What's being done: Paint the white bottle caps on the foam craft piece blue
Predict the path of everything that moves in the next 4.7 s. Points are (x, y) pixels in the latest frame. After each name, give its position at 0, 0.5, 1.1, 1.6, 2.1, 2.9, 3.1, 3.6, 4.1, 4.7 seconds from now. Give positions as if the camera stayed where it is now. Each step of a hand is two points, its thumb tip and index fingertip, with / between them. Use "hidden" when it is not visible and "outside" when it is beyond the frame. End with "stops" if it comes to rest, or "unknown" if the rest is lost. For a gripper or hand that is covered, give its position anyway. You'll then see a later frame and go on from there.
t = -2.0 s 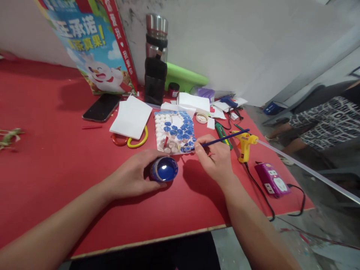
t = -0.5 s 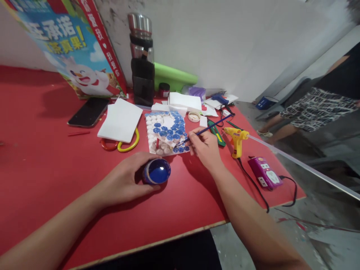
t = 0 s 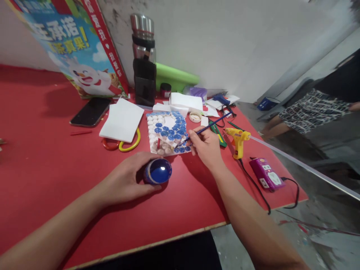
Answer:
blue paint jar: (158, 172) (158, 172) (153, 171) (146, 167) (142, 167) (147, 168) stops
blue paintbrush: (204, 130) (208, 129) (203, 136) (195, 142) (204, 132) (204, 132) (205, 131) (198, 132) (199, 132) (201, 126)
left hand: (163, 184)/(165, 161) (164, 184)/(165, 162) (157, 183)/(161, 162) (150, 179)/(154, 158) (143, 177)/(146, 153) (125, 140)/(124, 135) (144, 138)/(141, 132) (147, 139)/(146, 135) (147, 138)/(145, 135) (146, 139)/(144, 139)
right hand: (187, 129)/(191, 137) (191, 129)/(195, 136) (199, 127)/(202, 136) (190, 138)/(192, 147) (201, 121)/(203, 131) (207, 118)/(207, 128) (209, 118)/(209, 128) (202, 119)/(202, 132) (202, 119)/(203, 132) (196, 118)/(197, 128)

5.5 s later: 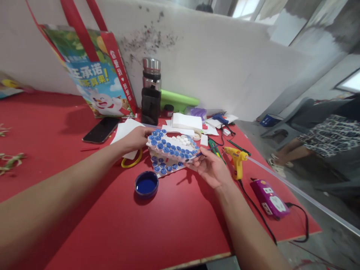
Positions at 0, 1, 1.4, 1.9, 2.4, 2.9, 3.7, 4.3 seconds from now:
blue paintbrush: (198, 155) (198, 153) (198, 152) (196, 155) (212, 152) (195, 137) (189, 148) (194, 146)
foam craft piece with blue and white caps: (172, 151) (171, 146) (172, 145) (170, 149) (163, 152) stops
white foam sheet: (175, 130) (174, 120) (203, 101) (187, 123) stops
left hand: (159, 145)/(163, 140) (165, 110)/(163, 110) (188, 101)/(189, 96) (163, 105)/(161, 104) unknown
right hand: (199, 147)/(200, 155) (198, 146)/(196, 154) (198, 145)/(196, 153) (197, 148)/(196, 155) (204, 149)/(208, 153) (180, 133)/(182, 139) (180, 147)/(179, 152) (187, 144)/(186, 149)

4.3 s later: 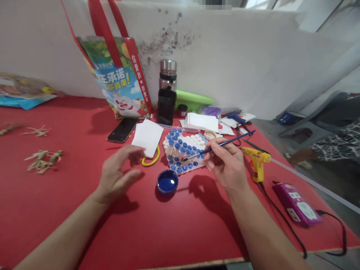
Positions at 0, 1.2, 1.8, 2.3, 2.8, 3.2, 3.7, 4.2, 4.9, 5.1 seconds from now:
blue paintbrush: (218, 146) (217, 154) (203, 167) (198, 166) (218, 165) (214, 164) (222, 161) (211, 168) (195, 171) (195, 171)
left hand: (140, 167)/(145, 151) (174, 202)/(173, 174) (174, 198)/(174, 177) (176, 200)/(174, 176) (176, 201)/(174, 176) (176, 200)/(174, 175) (176, 201)/(174, 175) (171, 202)/(172, 174) stops
right hand: (212, 144)/(209, 148) (203, 155)/(200, 159) (183, 173)/(181, 179) (181, 173)/(181, 179) (193, 169)/(190, 174) (193, 167)/(190, 173) (198, 164)/(196, 169) (192, 163)/(187, 163) (185, 165)/(177, 163) (185, 165)/(177, 162)

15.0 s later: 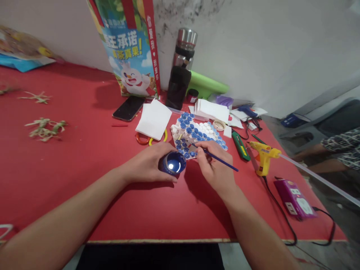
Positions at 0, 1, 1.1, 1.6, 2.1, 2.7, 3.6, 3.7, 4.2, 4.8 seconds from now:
blue paintbrush: (211, 155) (212, 153) (211, 153) (208, 154) (210, 154) (207, 154) (213, 153) (210, 154) (206, 155) (204, 156)

